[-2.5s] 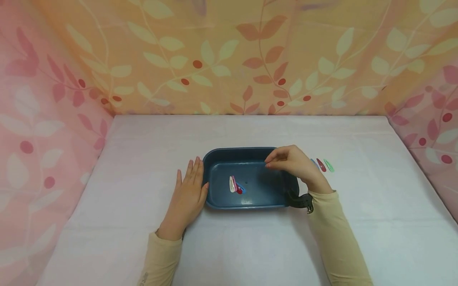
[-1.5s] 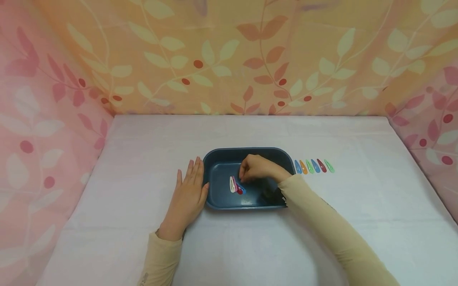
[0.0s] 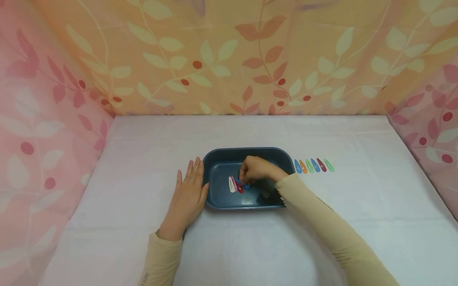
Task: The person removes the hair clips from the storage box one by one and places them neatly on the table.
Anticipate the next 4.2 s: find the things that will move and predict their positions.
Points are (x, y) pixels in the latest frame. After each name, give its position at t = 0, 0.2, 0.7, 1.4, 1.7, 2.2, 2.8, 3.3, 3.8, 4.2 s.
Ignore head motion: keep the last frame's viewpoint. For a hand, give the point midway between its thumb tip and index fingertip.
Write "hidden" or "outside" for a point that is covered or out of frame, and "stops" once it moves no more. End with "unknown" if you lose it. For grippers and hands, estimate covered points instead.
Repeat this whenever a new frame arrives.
blue hair clip: (244, 185) (244, 184) (243, 182) (243, 173) (250, 172) (263, 168) (273, 162) (282, 158) (298, 153) (308, 151)
right hand: (241, 184) (241, 184) (241, 182) (244, 174) (250, 172) (262, 168) (273, 163) (282, 158) (298, 153) (309, 152)

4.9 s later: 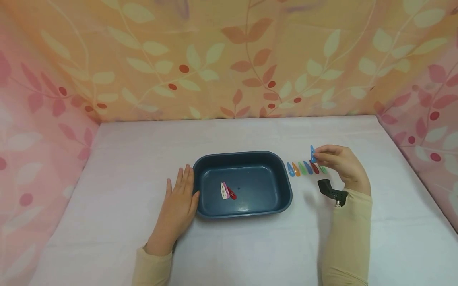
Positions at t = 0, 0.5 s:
blue hair clip: (313, 154) (323, 155)
right hand: (315, 154) (326, 156)

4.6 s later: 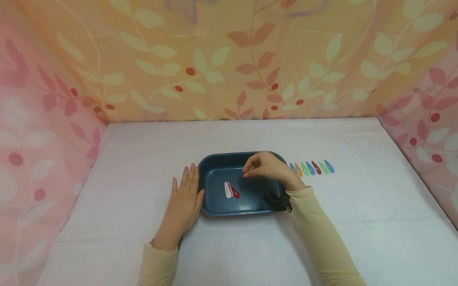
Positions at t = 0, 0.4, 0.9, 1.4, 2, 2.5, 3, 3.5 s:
red hair clip: (235, 192) (235, 192) (236, 193) (237, 191) (238, 186) (238, 177) (245, 170) (255, 166)
right hand: (244, 175) (236, 184) (235, 191) (236, 191) (236, 185) (237, 177) (244, 169) (255, 167)

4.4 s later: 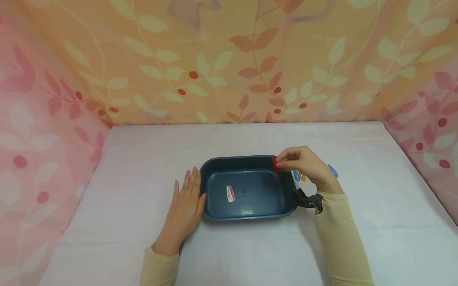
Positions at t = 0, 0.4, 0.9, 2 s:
red hair clip: (276, 164) (285, 162) (297, 160) (320, 156)
right hand: (276, 165) (285, 163) (298, 161) (320, 158)

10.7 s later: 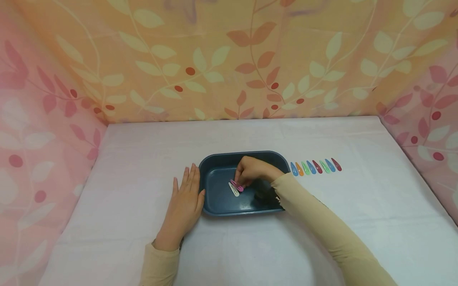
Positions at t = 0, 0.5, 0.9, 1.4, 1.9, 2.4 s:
pink hair clip: (237, 186) (239, 179) (246, 175) (259, 171) (272, 167) (285, 164)
right hand: (236, 185) (239, 177) (245, 175) (260, 171) (273, 168) (287, 165)

